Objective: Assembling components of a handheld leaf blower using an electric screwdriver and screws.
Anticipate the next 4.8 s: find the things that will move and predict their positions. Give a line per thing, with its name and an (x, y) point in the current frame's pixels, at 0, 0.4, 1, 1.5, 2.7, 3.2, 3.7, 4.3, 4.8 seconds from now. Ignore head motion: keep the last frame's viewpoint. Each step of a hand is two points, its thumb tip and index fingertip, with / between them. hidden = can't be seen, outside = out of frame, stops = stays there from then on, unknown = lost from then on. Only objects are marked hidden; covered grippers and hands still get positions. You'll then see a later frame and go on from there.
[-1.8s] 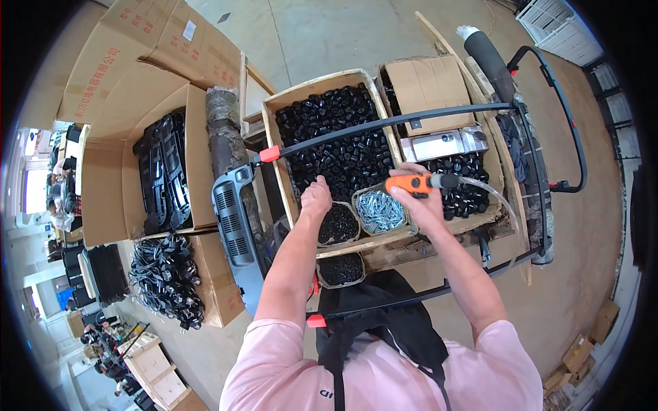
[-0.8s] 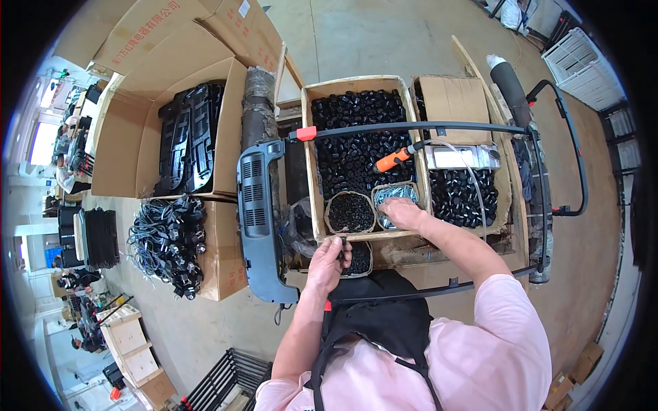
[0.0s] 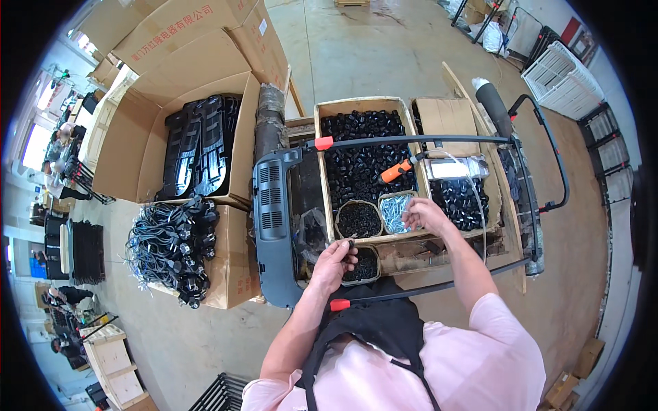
small black plastic pieces: (350, 247) (345, 248) (345, 249) (346, 252) hidden (280, 281) (299, 259) (301, 253) hidden
left hand: (345, 243)/(352, 242) (341, 246)/(348, 243) (337, 246)/(345, 246) (340, 248)/(349, 250) (280, 292)/(293, 289) (274, 283)/(282, 274) (292, 263)/(299, 256) (298, 253)/(308, 253) (287, 257)/(304, 253)
right hand: (411, 209)/(407, 212) (392, 212)/(392, 208) (383, 216)/(382, 213) (354, 240)/(354, 238) (269, 271)/(263, 260) (279, 261)/(273, 254) (292, 245)/(287, 239) (300, 257)/(295, 248) (265, 199)/(262, 190)

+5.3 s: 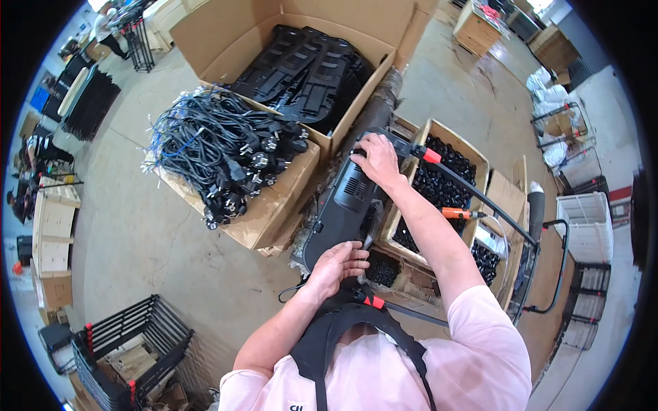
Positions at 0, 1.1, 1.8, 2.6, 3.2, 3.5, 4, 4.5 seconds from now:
orange powered screwdriver: (456, 214) (456, 214) (456, 214) (456, 214) (441, 200) (456, 206) (451, 216) (431, 202)
handful of small black screws: hidden hidden hidden (405, 241) (394, 258) (391, 249) (379, 216) (373, 208)
left hand: (349, 244)/(361, 246) (379, 257)/(386, 261) (388, 233)/(396, 238) (403, 230)/(410, 232) (395, 246)/(402, 248) (392, 237)/(398, 237) (374, 201)/(383, 205) (367, 191)/(377, 192)
right hand: (357, 157)/(359, 146) (394, 237)/(386, 229) (406, 233)/(402, 228) (443, 223)/(444, 220) (426, 200)/(435, 197) (441, 206)/(448, 199) (433, 217)/(440, 197) (415, 205)/(426, 187)

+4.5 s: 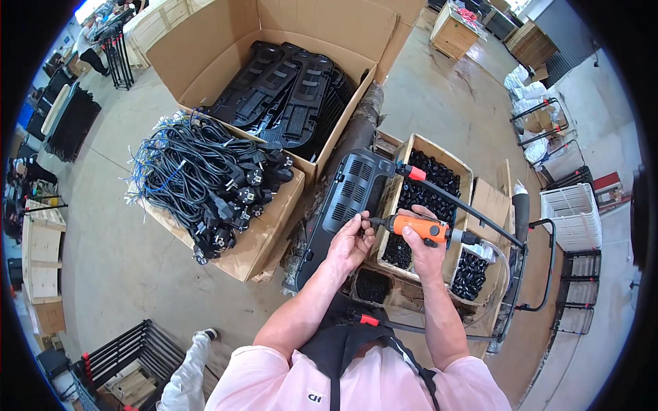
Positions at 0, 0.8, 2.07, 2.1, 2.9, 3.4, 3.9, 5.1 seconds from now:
orange powered screwdriver: (422, 228) (389, 165) (367, 149) (367, 150) (396, 197) (393, 194) (378, 175) (384, 258)
handful of small black screws: (363, 230) (363, 244) hidden hidden (347, 214) (350, 217) hidden (329, 260)
left hand: (356, 214)/(366, 215) (357, 229)/(369, 231) (353, 224)/(362, 226) (352, 223)/(361, 226) (337, 198)/(347, 198) (342, 203)/(354, 202) (361, 241)/(371, 242) (318, 245)/(328, 246)
right hand: (406, 229)/(415, 209) (371, 168)/(381, 151) (353, 162)/(358, 146) (353, 162)/(357, 146) (378, 202)/(387, 177) (375, 198)/(384, 175) (361, 181)/(370, 161) (367, 263)/(374, 231)

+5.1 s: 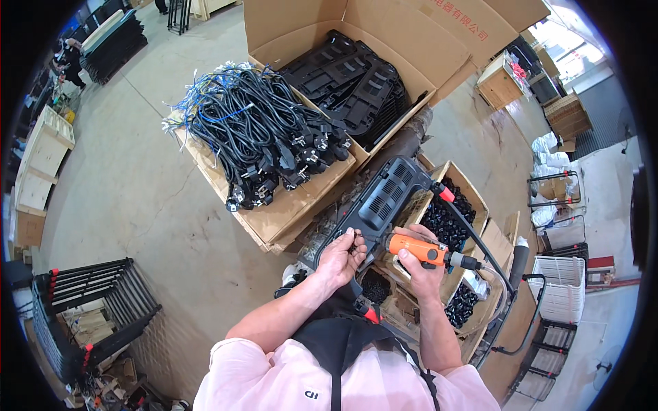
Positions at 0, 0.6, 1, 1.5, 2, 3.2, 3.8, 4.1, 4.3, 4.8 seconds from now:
orange powered screwdriver: (421, 250) (415, 250) (394, 242) (379, 235) (372, 230) (376, 258) (361, 251) (360, 250) (418, 279) (423, 388)
handful of small black screws: (354, 247) (354, 250) (351, 256) (347, 262) (343, 269) (342, 261) hidden hidden hidden hidden
left hand: (348, 230)/(357, 234) (350, 233)/(360, 236) (355, 251)/(367, 254) (355, 257)/(364, 259) (342, 251)/(353, 255) (341, 246)/(348, 241) (351, 259)/(361, 259) (355, 265)/(365, 265) (358, 266)/(369, 268) (425, 241)/(428, 247)
right hand: (401, 252)/(413, 227) (397, 252)/(406, 227) (379, 244)/(389, 220) (367, 239)/(374, 217) (360, 238)/(365, 216) (364, 261)/(377, 236) (351, 257)/(357, 237) (351, 258)/(359, 235) (393, 286)/(412, 261) (406, 388)/(417, 382)

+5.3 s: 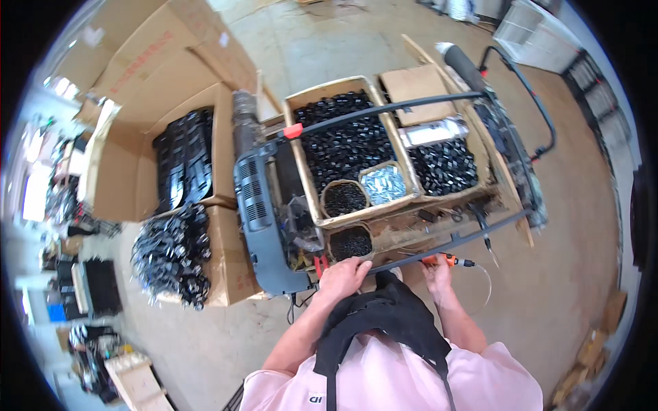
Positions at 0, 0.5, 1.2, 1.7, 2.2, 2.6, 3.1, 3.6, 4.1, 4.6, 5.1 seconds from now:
orange powered screwdriver: (442, 260) (400, 231) stops
black tube frame with vented plastic housing: (258, 218) (258, 218) (260, 232) (268, 225) (172, 320) (123, 322) (213, 315) (207, 304) (199, 295) stops
left hand: (368, 264)/(358, 265) (367, 256)/(354, 273) (368, 255)/(364, 257) (341, 273)/(352, 267) (292, 338)/(299, 333) (205, 363)/(208, 356) (193, 318)/(190, 317) (198, 309)/(196, 311) (299, 336)/(303, 337) (294, 306)/(295, 305) (344, 297)/(339, 295)
right hand: (438, 254)/(435, 252) (408, 234)/(400, 241) (362, 105)/(362, 97) (347, 110)/(362, 106) (297, 172)/(307, 146) (265, 341)/(245, 330) (290, 319)/(284, 313) (291, 313)/(291, 303) (375, 320)/(383, 313) (430, 255)/(433, 247) (540, 136)/(544, 136)

